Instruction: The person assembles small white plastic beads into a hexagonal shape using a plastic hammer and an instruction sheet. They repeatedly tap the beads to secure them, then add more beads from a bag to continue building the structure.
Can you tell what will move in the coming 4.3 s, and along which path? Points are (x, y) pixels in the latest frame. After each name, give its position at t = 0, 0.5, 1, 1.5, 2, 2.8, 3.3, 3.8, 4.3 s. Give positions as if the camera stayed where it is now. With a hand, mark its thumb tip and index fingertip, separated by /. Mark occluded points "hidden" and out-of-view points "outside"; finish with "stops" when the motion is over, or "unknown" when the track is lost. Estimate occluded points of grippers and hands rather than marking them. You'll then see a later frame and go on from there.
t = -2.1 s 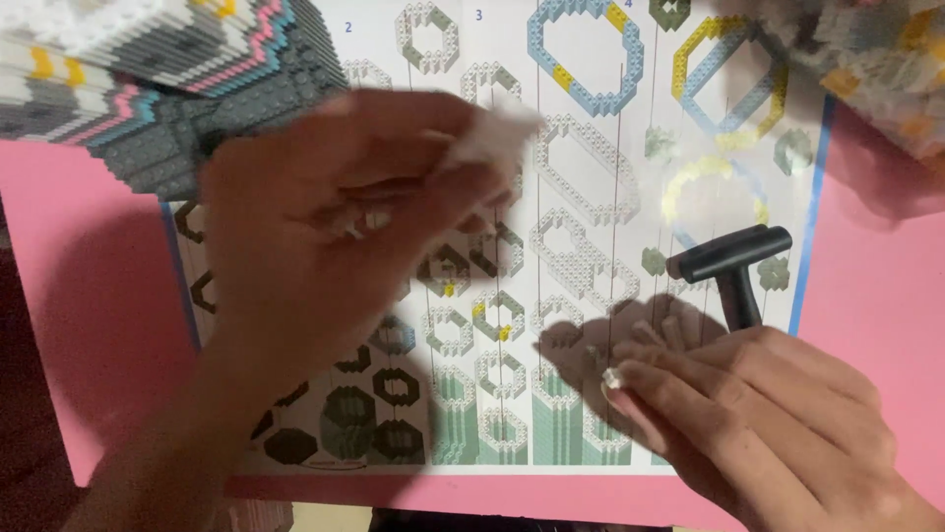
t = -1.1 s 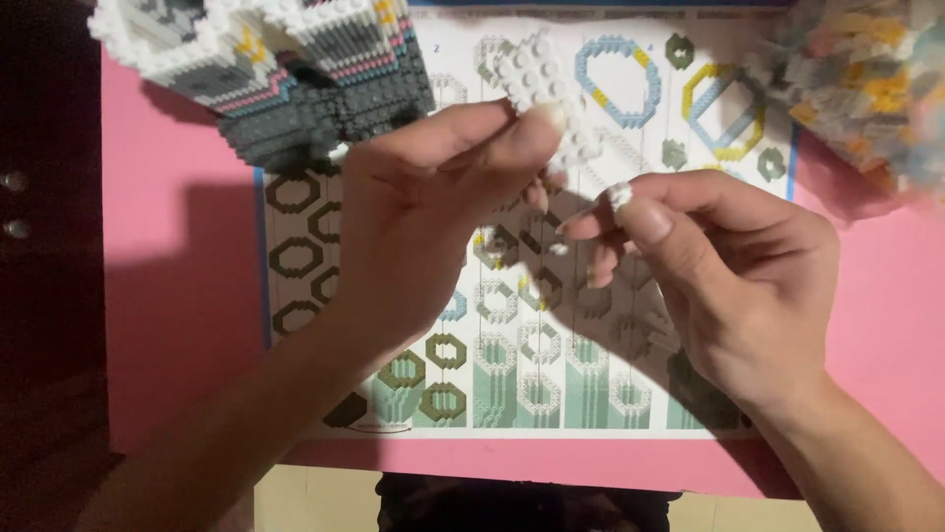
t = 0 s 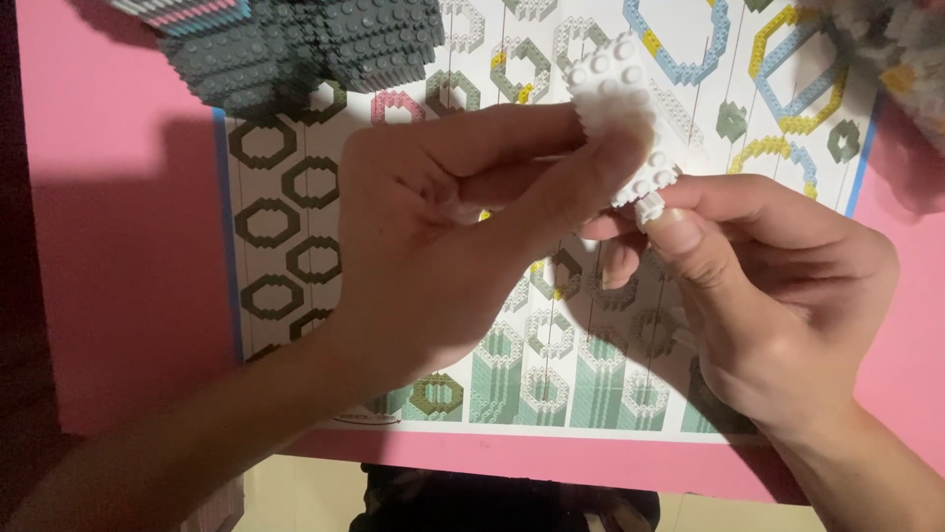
white studded block plate: (620, 121) (575, 46) outside (677, 98) (650, 170) (641, 171) (633, 170) (631, 185) (639, 157)
small white brick: (648, 208) (798, 149) (770, 177) (738, 208) (677, 251) (672, 251) (659, 235) (656, 227) (660, 215)
left hand: (628, 155)/(645, 157) (563, 76)/(550, 148) outside/(489, 64) (667, 156)/(584, 250) (666, 206)/(690, 171) (659, 206)/(684, 207) (656, 209)/(678, 205) (653, 221)/(675, 194) (653, 203)/(670, 203)
right hand: (659, 227)/(652, 208) (794, 168)/(772, 155) outside/(940, 133) (768, 232)/(735, 218) (695, 269)/(684, 249) (690, 258)/(686, 247) (679, 246)/(666, 254) (666, 225)/(651, 241) (679, 225)/(662, 235)

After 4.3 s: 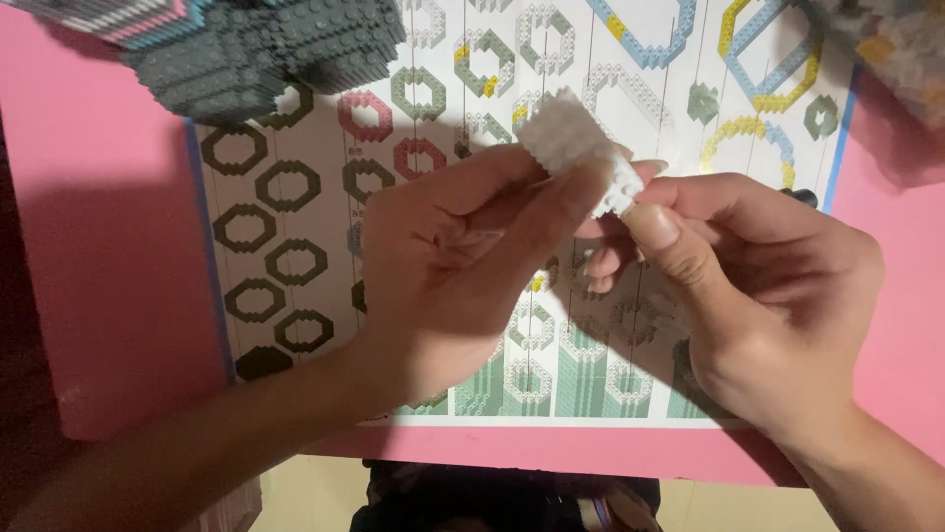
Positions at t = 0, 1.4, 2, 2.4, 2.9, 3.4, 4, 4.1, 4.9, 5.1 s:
white studded block plate: (580, 151) (594, 218) (536, 154) (527, 97) (630, 144) (636, 304) (559, 357) (559, 356) (564, 354) (567, 353)
left hand: (593, 197)/(618, 195) (609, 234)/(478, 323) (547, 164)/(473, 263) (563, 118)/(459, 223) (601, 165)/(635, 160) (641, 329)/(643, 198) (561, 331)/(541, 352) (561, 329)/(519, 352) (553, 321)/(545, 334) (556, 322)/(533, 335)
right hand: (640, 215)/(625, 225) (618, 247)/(631, 224) (767, 208)/(777, 218) (734, 189)/(778, 209) (743, 158)/(777, 86) unknown

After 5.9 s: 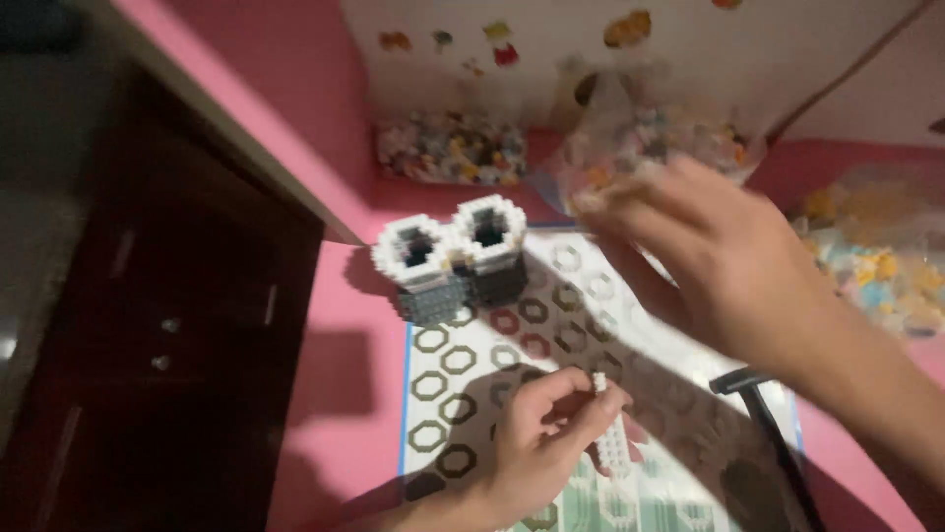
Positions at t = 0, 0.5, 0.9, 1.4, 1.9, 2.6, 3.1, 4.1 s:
white studded block plate: (610, 429) (616, 425) (618, 429) (618, 437) (615, 444) (612, 404) (598, 368) (595, 379)
small white brick: hidden hidden hidden hidden hidden (659, 379) (700, 350) (630, 381)
left hand: (616, 394)/(623, 412) (611, 406)/(618, 407) (620, 413)/(627, 414) (624, 415)/(624, 415) (623, 420)/(621, 430) (620, 420)/(633, 428) (603, 386)/(609, 374) (604, 381)/(623, 381)
right hand: (598, 239)/(589, 226) (474, 89)/(483, 109) (482, 101)/(501, 98) (466, 105)/(493, 98) (466, 109)/(478, 108) (657, 401)/(652, 384) (705, 355)/(696, 348) (641, 369)/(624, 381)

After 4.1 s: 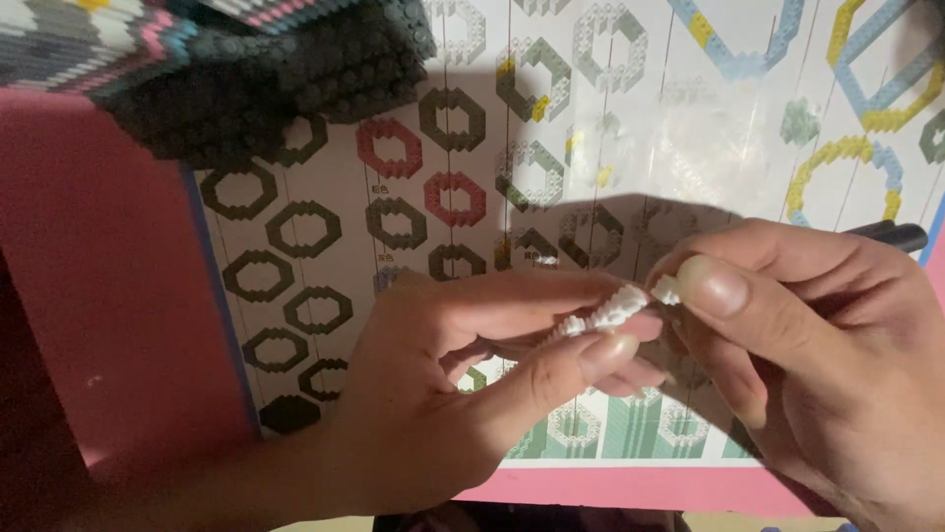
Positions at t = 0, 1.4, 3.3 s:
white studded block plate: (594, 318) (551, 318) (560, 322)
small white brick: (666, 290) (626, 270) hidden
left hand: (617, 346)/(659, 316) (585, 332)/(619, 271) (589, 335)/(637, 279)
right hand: (699, 270)/(652, 286) (655, 270)/(653, 269) unknown

